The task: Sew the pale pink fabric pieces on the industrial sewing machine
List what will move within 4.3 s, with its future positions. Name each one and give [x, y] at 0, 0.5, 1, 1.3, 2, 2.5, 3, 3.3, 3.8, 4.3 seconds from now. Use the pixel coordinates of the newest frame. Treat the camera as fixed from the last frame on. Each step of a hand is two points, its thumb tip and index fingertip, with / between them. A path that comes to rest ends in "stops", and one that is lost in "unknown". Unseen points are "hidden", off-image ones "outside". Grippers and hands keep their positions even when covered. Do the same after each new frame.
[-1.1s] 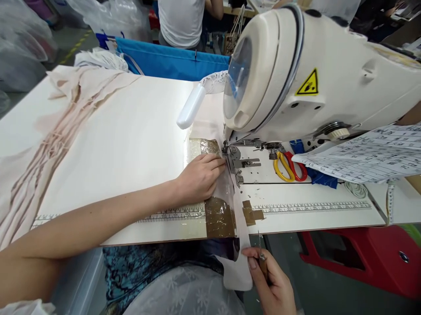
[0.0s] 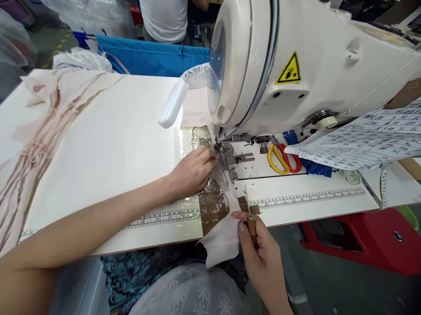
wooden-handled awl: [251, 224] [245, 208] [240, 197] [238, 193] [227, 196] [240, 186] [233, 178] stops
pale pink fabric piece: [227, 206] [222, 204] [218, 203] [215, 203] [207, 201] [216, 191] [215, 185] stops
left hand: [210, 165]/[219, 163] [207, 164]/[218, 162] [209, 167]/[218, 164] [208, 166]/[217, 162] [214, 163]/[215, 159] [214, 153]/[213, 159] [214, 153]/[215, 157] [213, 154]/[215, 157] [210, 153]/[212, 156] [210, 155]/[216, 160]
right hand: [241, 223]/[232, 217] [235, 210]/[227, 203] [231, 197]/[223, 194] [230, 192]/[222, 190] [221, 197]/[211, 186] [238, 190]/[235, 180] [237, 181]/[231, 173] [237, 181]/[230, 173] [234, 180]/[228, 172] [233, 179]/[227, 173]

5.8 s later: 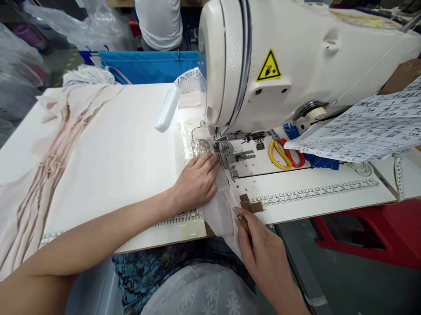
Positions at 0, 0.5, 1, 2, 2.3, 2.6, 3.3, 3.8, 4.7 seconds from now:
wooden-handled awl: [241, 220] [239, 215] [236, 208] [230, 199] [235, 203] [252, 202] [254, 203] [257, 204] [223, 190]
pale pink fabric piece: [220, 206] [222, 202] [220, 197] [214, 186] [214, 181] [200, 157] [199, 153] [198, 146] [194, 129]
right hand: [244, 225]/[233, 212] [242, 219]/[232, 207] [238, 212]/[231, 202] [231, 204]/[224, 195] [236, 207]/[228, 197] [248, 207]/[242, 196] [248, 205]/[243, 197] [250, 205]/[247, 193] [219, 186]/[215, 179]

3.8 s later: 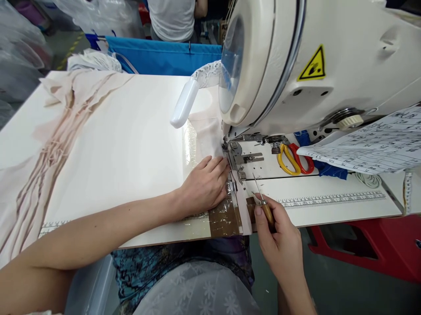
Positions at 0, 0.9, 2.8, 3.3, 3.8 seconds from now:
wooden-handled awl: [266, 208] [231, 191] hidden hidden [198, 199]
pale pink fabric piece: [209, 144] [207, 126] [192, 132] stops
left hand: [227, 184]/[230, 167] [221, 173]/[226, 162] outside/[2, 215] outside [52, 214]/[71, 209]
right hand: [258, 209]/[255, 197] [228, 187]/[224, 179] unknown

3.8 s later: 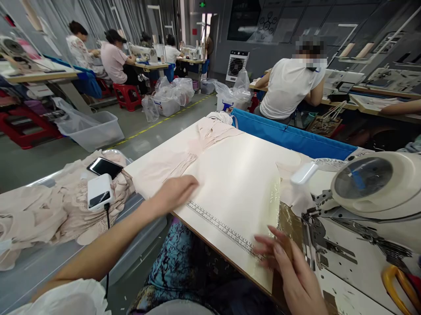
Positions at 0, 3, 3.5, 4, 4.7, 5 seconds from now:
wooden-handled awl: [284, 243] hidden hidden hidden outside outside
pale pink fabric piece: [191, 173] [305, 286] [304, 273] [310, 267] [312, 262] [310, 256]
left hand: [193, 186]/[195, 188] [306, 254]/[307, 238] [307, 256]/[307, 239] [307, 256]/[308, 238] [304, 242]/[304, 233] [299, 235]/[299, 232]

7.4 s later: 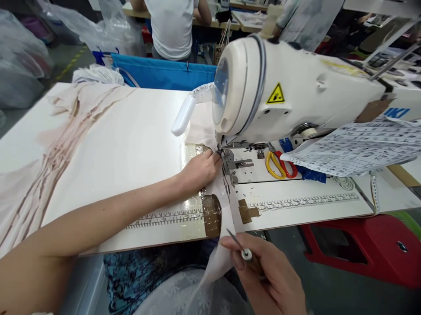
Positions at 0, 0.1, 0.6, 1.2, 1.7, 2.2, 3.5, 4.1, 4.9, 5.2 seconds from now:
wooden-handled awl: [247, 255] [239, 250] [234, 184] [229, 176] [230, 178] [237, 193] [250, 235] [252, 227] [244, 205] [241, 195]
pale pink fabric piece: [222, 194] [220, 192] [220, 184] [218, 182] [218, 183] [220, 186] [230, 196] [233, 205] [227, 205] [223, 207]
left hand: [216, 164]/[217, 168] [217, 162]/[217, 165] [213, 157]/[215, 162] [214, 159]/[217, 159] [213, 158]/[214, 160] [219, 164]/[220, 166] [214, 174]/[222, 164] [216, 169]/[221, 165] [212, 169]/[222, 167] [211, 169]/[222, 166]
right hand: [236, 258]/[224, 241] [232, 255]/[219, 235] [236, 189]/[231, 177] [232, 184]/[227, 175] [234, 184]/[228, 175] [239, 197]/[234, 189] [249, 241]/[234, 236] [246, 228]/[236, 220] [241, 206]/[231, 200] [238, 197]/[228, 193]

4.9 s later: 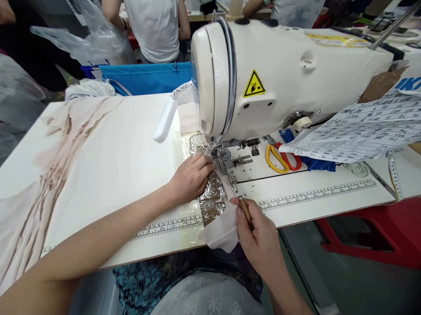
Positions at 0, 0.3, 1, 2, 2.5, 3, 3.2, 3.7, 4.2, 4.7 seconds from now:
wooden-handled awl: [243, 207] [239, 197] [233, 195] [228, 180] [228, 180] [227, 179] [225, 178] [225, 176] [236, 201] [247, 237]
pale pink fabric piece: [226, 208] [221, 211] [213, 206] [214, 192] [213, 192] [213, 191] [212, 194] [212, 190] [216, 202] [221, 217]
left hand: [207, 171]/[218, 168] [206, 172]/[217, 167] [208, 172]/[214, 163] [210, 159]/[214, 163] [209, 159]/[213, 164] [209, 159]/[211, 164] [207, 162]/[211, 161] [205, 160]/[207, 163] [208, 167]/[216, 168] [214, 181]/[220, 170]
right hand: [240, 209]/[230, 203] [235, 199]/[225, 196] [228, 197]/[222, 191] [231, 185]/[226, 175] [230, 182]/[225, 175] [228, 181]/[223, 177] [228, 181]/[222, 175] [229, 182]/[223, 178] [235, 202]/[230, 199] [245, 239]/[236, 224]

